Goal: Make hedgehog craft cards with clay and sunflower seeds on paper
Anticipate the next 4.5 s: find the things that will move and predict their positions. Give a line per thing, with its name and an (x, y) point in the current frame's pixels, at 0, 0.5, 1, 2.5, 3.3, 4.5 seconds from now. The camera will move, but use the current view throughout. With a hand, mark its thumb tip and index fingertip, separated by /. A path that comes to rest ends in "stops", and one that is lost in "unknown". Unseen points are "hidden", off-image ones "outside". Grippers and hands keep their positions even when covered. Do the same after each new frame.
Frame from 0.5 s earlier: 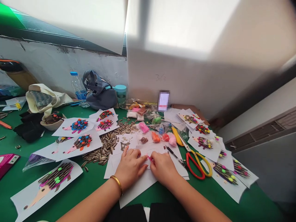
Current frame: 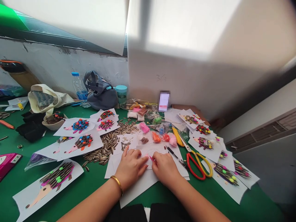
pink clay sculpting tool: (152, 158) (150, 161) (146, 160) stops
left hand: (145, 164)/(149, 159) (144, 166)/(145, 153) (144, 166)/(145, 153) (143, 167)/(143, 153) (142, 165)/(142, 161) (142, 164)/(143, 159)
right hand: (156, 162)/(153, 162) (156, 157)/(154, 160) (151, 158)/(150, 161) (149, 158)/(147, 159) (149, 161)/(147, 162) (150, 159)/(145, 158)

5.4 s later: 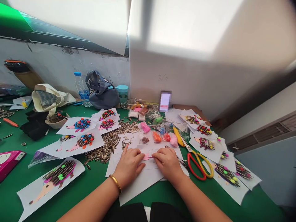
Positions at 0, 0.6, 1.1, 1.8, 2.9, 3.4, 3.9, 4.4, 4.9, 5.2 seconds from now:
pink clay sculpting tool: (150, 157) (157, 154) (154, 153) (153, 153) (151, 159) (151, 161) (148, 161) (145, 161) (157, 153) (165, 148)
left hand: (143, 163)/(146, 158) (144, 163)/(149, 160) (144, 161)/(150, 155) (143, 158)/(149, 153) (145, 166)/(152, 163) (140, 164)/(147, 163) (139, 163)/(148, 151) (140, 162)/(146, 148) (139, 163)/(151, 154) (138, 162)/(147, 149)
right hand: (155, 156)/(151, 157) (160, 154)/(158, 155) (159, 153)/(157, 154) (158, 153)/(154, 153) (156, 161)/(153, 161) (156, 158)/(155, 161) (154, 157)/(153, 160) (149, 159)/(149, 162) (161, 153)/(158, 152) (173, 148)/(168, 148)

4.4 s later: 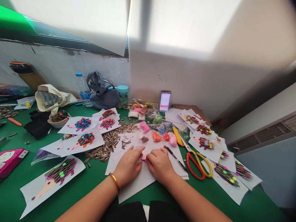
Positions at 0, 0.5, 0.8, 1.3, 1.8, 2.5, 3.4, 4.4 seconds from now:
pink clay sculpting tool: (144, 160) (156, 152) (165, 147) (173, 146) stops
left hand: (139, 161)/(145, 148) (138, 162)/(149, 153) (136, 161)/(146, 149) (143, 167)/(143, 151) (143, 166)/(143, 150) (139, 141)/(138, 138) (136, 140)/(138, 136) (137, 140)/(138, 135)
right hand: (148, 158)/(148, 161) (160, 152)/(157, 152) (172, 148)/(166, 147) (154, 160)/(150, 153) (159, 155)/(155, 150) (161, 150)/(158, 150) (145, 141)/(144, 138) (173, 122)/(170, 119)

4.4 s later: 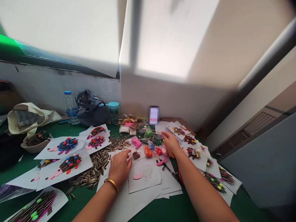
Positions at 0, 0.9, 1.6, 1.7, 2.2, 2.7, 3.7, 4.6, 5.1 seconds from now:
small plastic bag of black clay: (157, 141) (155, 141) (143, 159) (144, 160) (145, 162) (144, 163) (147, 159) (155, 158) (158, 154)
tiny piece of black clay: hidden hidden hidden hidden hidden hidden (140, 155) (138, 154) (132, 158)
left hand: (130, 158)/(131, 152) (130, 158)/(132, 152) (137, 162)/(139, 160) (138, 162)/(140, 159) (139, 161)/(140, 162) (137, 161)/(138, 160) (138, 156)/(141, 156) (137, 158)/(136, 153) (132, 155)/(133, 164)
right hand: (164, 135)/(161, 132) (155, 141)/(153, 137) (148, 162)/(143, 155) (148, 162)/(143, 155) (148, 165)/(143, 160) (147, 165)/(143, 159) (150, 162)/(146, 154) (156, 158)/(155, 154) (159, 156)/(157, 151)

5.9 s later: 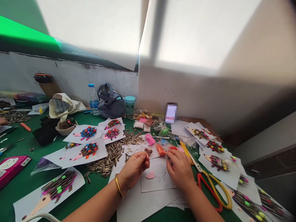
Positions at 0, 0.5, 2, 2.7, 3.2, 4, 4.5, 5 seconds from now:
tiny piece of black clay: (147, 155) (155, 165) (152, 156) (155, 165) (157, 168) (157, 166) stops
left hand: (148, 153)/(148, 160) (159, 164)/(154, 171) (152, 156)/(152, 158) (157, 166)/(154, 168) (159, 169)/(154, 172) (158, 166)/(153, 168) (157, 166)/(156, 167) (156, 166)/(157, 171)
right hand: (169, 160)/(164, 153) (157, 172)/(155, 166) (153, 186)/(152, 161) (155, 170)/(154, 165) (157, 170)/(156, 170) (160, 167)/(156, 165) (161, 168)/(154, 162) (160, 168)/(153, 163)

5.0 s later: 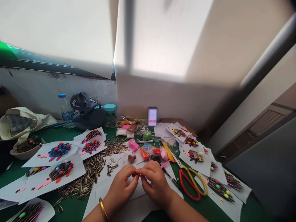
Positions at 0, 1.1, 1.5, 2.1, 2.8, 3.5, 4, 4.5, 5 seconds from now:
tiny piece of black clay: (139, 173) (129, 168) (134, 166) (135, 173) (135, 173) (137, 180) stops
left hand: (139, 175)/(140, 179) (128, 170)/(128, 171) (133, 168)/(135, 169) (136, 174)/(134, 176) (132, 177)/(137, 175) (136, 181)/(137, 180) (130, 174)/(135, 169) stops
right hand: (143, 175)/(135, 172) outside (144, 170)/(138, 167) (147, 170)/(141, 167) (141, 188)/(137, 169) (141, 188)/(137, 171) (143, 182)/(136, 181) (142, 184)/(135, 181) (157, 160)/(154, 155)

